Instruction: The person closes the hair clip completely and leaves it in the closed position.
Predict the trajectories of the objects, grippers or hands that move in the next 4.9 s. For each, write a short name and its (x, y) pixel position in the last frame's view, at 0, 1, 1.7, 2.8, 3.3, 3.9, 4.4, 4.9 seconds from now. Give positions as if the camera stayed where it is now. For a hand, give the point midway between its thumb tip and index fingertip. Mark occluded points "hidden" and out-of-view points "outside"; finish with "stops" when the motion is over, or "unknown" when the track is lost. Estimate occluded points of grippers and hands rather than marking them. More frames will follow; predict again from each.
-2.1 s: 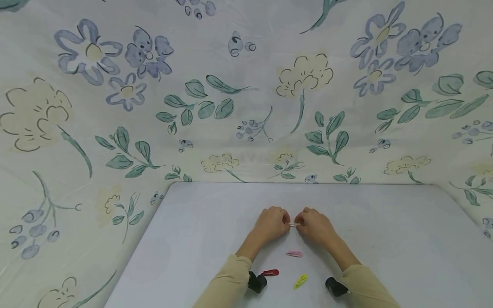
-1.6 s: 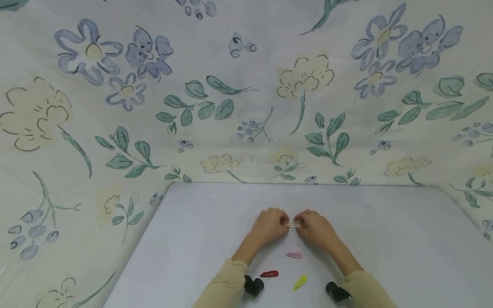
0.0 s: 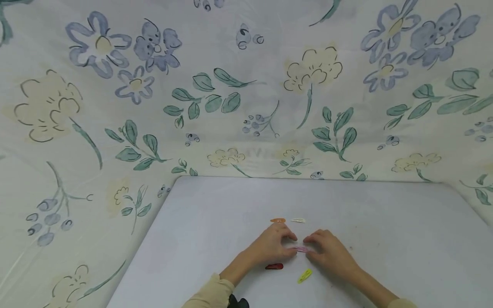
pink hair clip: (300, 249) (300, 251) (300, 250) (295, 230) (296, 217) stops
left hand: (283, 244) (283, 250) (282, 247) (278, 228) (280, 215) stops
right hand: (292, 245) (290, 251) (289, 249) (285, 230) (286, 218) stops

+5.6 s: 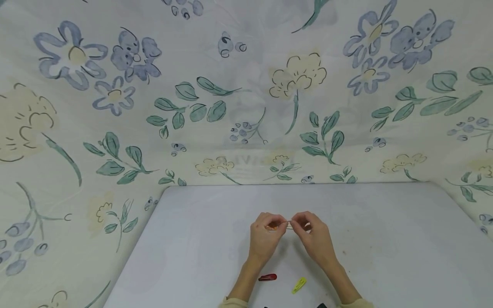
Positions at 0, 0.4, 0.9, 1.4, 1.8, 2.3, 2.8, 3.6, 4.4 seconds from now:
pink hair clip: (289, 221) (290, 220) (291, 226) (292, 231) (292, 234) (292, 237) stops
left hand: (274, 221) (274, 220) (274, 225) (274, 230) (273, 232) (273, 232) (272, 231) (255, 231) (248, 271)
right hand: (279, 221) (281, 219) (280, 225) (281, 230) (282, 232) (282, 234) (281, 232) (279, 235) (263, 274)

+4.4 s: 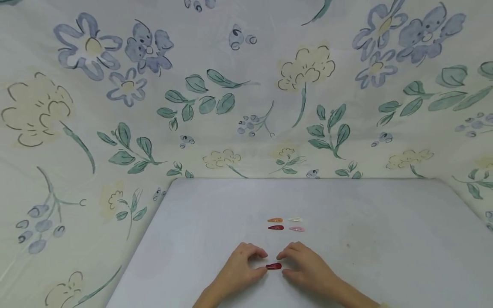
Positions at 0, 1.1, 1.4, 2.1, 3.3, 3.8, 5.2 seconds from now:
dark red hair clip: (273, 266) (272, 269) (272, 269) (272, 264) (281, 217) (285, 209) (284, 209)
left hand: (254, 260) (257, 269) (257, 269) (255, 262) (265, 216) (268, 210) (268, 209)
right hand: (269, 263) (266, 265) (266, 265) (265, 263) (273, 216) (275, 209) (276, 210)

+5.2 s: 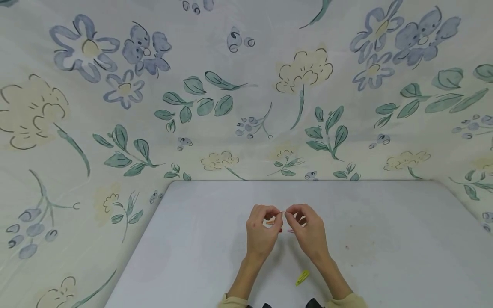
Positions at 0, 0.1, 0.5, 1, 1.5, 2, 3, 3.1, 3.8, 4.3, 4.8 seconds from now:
dark red hair clip: (283, 211) (283, 211) (284, 212) (282, 214) (280, 218) (278, 224) (275, 234) (275, 235) (274, 238) stops
left hand: (267, 211) (267, 211) (267, 212) (268, 214) (266, 217) (263, 224) (260, 235) (260, 236) (260, 236) (260, 231) (269, 243)
right hand: (274, 212) (274, 212) (273, 212) (271, 213) (269, 218) (267, 224) (264, 235) (265, 236) (266, 236) (270, 230) (287, 239)

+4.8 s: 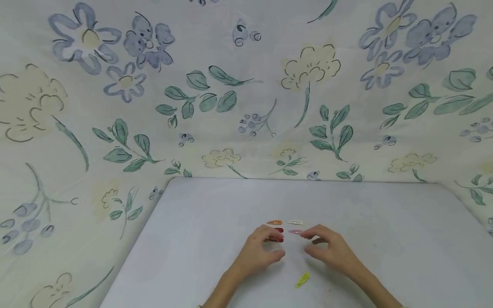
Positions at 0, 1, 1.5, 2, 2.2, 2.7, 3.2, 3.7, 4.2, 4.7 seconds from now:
yellow hair clip: (303, 280) (304, 279) (300, 282) (299, 279) (299, 277) (299, 271) (299, 260) (298, 237) (298, 221) (292, 212)
left hand: (270, 243) (287, 280) (285, 281) (285, 281) (285, 278) (282, 271) (281, 259) (281, 236) (283, 220) (277, 211)
right hand: (289, 240) (290, 275) (291, 277) (291, 277) (291, 275) (291, 269) (290, 258) (288, 237) (290, 221) (283, 211)

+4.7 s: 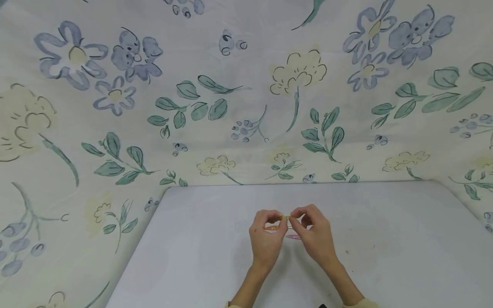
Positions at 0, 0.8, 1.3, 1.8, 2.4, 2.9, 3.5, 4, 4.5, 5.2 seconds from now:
yellow hair clip: (287, 216) (284, 218) (283, 217) (285, 220) (282, 220) (287, 223) (292, 229) (296, 236) (297, 246) (297, 247)
left hand: (272, 216) (268, 218) (267, 218) (270, 219) (266, 219) (271, 222) (277, 230) (279, 236) (278, 240) (278, 245)
right hand: (278, 216) (275, 218) (274, 218) (276, 219) (272, 221) (277, 225) (281, 229) (285, 236) (286, 241) (287, 246)

